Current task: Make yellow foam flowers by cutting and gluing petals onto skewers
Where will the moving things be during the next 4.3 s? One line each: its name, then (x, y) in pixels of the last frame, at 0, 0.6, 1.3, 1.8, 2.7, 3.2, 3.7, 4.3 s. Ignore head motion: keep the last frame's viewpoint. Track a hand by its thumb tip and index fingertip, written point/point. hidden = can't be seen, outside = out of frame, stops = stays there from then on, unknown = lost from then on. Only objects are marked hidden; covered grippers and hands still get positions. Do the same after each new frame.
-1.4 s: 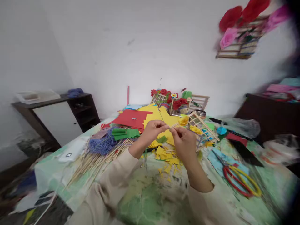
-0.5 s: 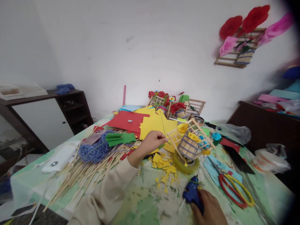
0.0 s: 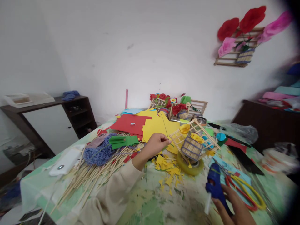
blue hot glue gun: (216, 186) (189, 184) (192, 185) (192, 185) (193, 185) (193, 185) (198, 188) (217, 194)
thin green wire stem: (165, 128) (175, 138) (175, 138) (176, 138) (176, 138) (176, 137) (172, 133) (173, 134)
left hand: (173, 142)/(168, 145) (184, 152)/(178, 156) (185, 153)/(179, 157) (185, 153)/(179, 156) (185, 153)/(178, 156) (185, 153)/(179, 156) (179, 144)/(173, 147) (181, 148)/(175, 150)
right hand: (214, 198)/(217, 186) (188, 195)/(186, 187) (188, 197)/(187, 193) (189, 196)/(189, 195) (190, 196)/(189, 192) (190, 195)/(189, 193) (202, 199)/(202, 190) (212, 183)/(208, 176)

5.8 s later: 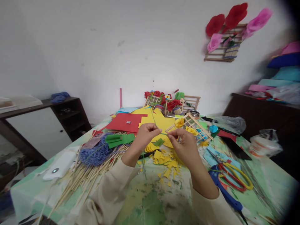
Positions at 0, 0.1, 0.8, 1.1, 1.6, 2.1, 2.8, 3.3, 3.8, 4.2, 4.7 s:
thin green wire stem: (155, 121) (154, 122) (153, 129) (154, 129) (154, 131) (154, 134) (155, 130) (158, 128) hidden hidden hidden
left hand: (162, 130)/(157, 134) (162, 130)/(156, 135) (163, 128)/(152, 138) (164, 126)/(156, 141) (163, 123)/(159, 142) (159, 121)/(157, 139) (163, 123)/(159, 143) (168, 129)/(164, 129) (164, 127)/(157, 140) (175, 139)/(175, 134) (170, 135)/(172, 134)
right hand: (170, 135)/(168, 138) (170, 136)/(168, 138) (169, 138)/(167, 141) (170, 138)/(167, 140) (170, 137)/(168, 141) (166, 140)/(164, 145) (169, 135)/(168, 137) (173, 133)/(174, 139) (171, 136)/(170, 141) (177, 133)/(179, 141) (180, 128)/(175, 137)

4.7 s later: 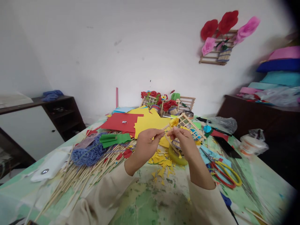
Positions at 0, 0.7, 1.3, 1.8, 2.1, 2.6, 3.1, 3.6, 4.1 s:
left hand: (163, 134)/(166, 133) (166, 135)/(164, 137) (169, 136)/(167, 140) (171, 137)/(170, 139) (170, 137)/(168, 139) (173, 141)/(168, 142) (154, 126)/(149, 125) (163, 177)/(166, 172) (162, 184)/(166, 186)
right hand: (173, 127)/(169, 136) (167, 131)/(167, 134) (176, 126)/(168, 129) (171, 130)/(173, 134) (180, 123)/(169, 127) (169, 130)/(168, 135) (161, 132)/(161, 135) (170, 151)/(164, 154) (161, 163)/(163, 165)

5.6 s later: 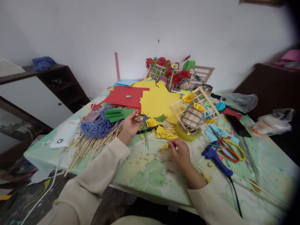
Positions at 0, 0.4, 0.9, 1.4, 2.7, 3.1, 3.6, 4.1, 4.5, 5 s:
left hand: (137, 112)/(137, 112) (123, 104)/(124, 104) (134, 110)/(133, 111) (133, 110)/(132, 111) (144, 118)/(142, 115) (147, 116)/(149, 119) (150, 119)/(150, 118) (136, 110)/(136, 109) (143, 116)/(143, 114) (142, 117)/(143, 115)
right hand: (169, 142)/(167, 145) (168, 144)/(164, 144) (155, 135)/(152, 133) (145, 131)/(148, 133) (153, 132)/(154, 135) (152, 129)/(152, 132) (149, 131)/(149, 136) (145, 139)/(144, 141) (142, 117)/(140, 110) (146, 117)/(145, 112)

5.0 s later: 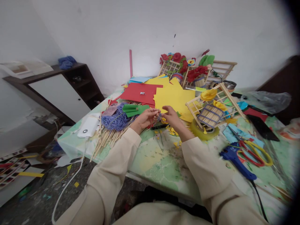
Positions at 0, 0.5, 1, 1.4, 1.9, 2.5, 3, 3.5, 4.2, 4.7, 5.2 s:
small yellow foam piece: hidden hidden hidden hidden (171, 125) (180, 132) stops
left hand: (159, 113)/(160, 111) (144, 102)/(143, 101) (148, 104)/(147, 102) (158, 110)/(158, 109) (162, 113)/(162, 112) (180, 133)/(180, 128) (180, 131)/(176, 131) (179, 125)/(179, 130) (183, 134)/(183, 132) (182, 134)/(182, 133) (180, 134)/(181, 133)
right hand: (162, 113)/(161, 109) (179, 98)/(176, 99) (174, 115)/(171, 114) (169, 127)/(165, 126) (171, 124)/(170, 125) (180, 132)/(181, 130) (180, 132)/(179, 133) (182, 133)/(183, 135) (183, 133)/(182, 134) (181, 133)/(180, 135) (181, 134)/(181, 135)

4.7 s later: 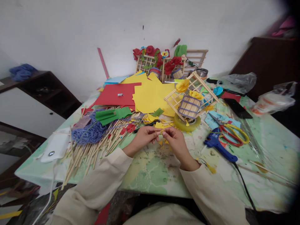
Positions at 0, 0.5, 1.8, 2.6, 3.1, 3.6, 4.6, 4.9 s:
blue hot glue gun: (217, 144) (217, 144) (228, 135) (174, 146) (175, 146) (175, 146) (201, 137) (224, 141)
small yellow foam piece: (162, 131) (161, 131) (156, 127) (160, 131) stops
left hand: (162, 133)/(164, 132) (161, 134)/(162, 131) (156, 129)/(157, 127) (160, 132)/(161, 132) (160, 131)/(160, 131) (160, 131)/(160, 131) (159, 131)/(159, 129) (159, 131)/(159, 129)
right hand: (162, 132)/(162, 134) (162, 133)/(162, 134) (219, 142)/(225, 143) (170, 152)/(176, 154) (169, 151)/(177, 155) (170, 150)/(177, 156) (203, 139)/(196, 140) (216, 142)/(214, 146)

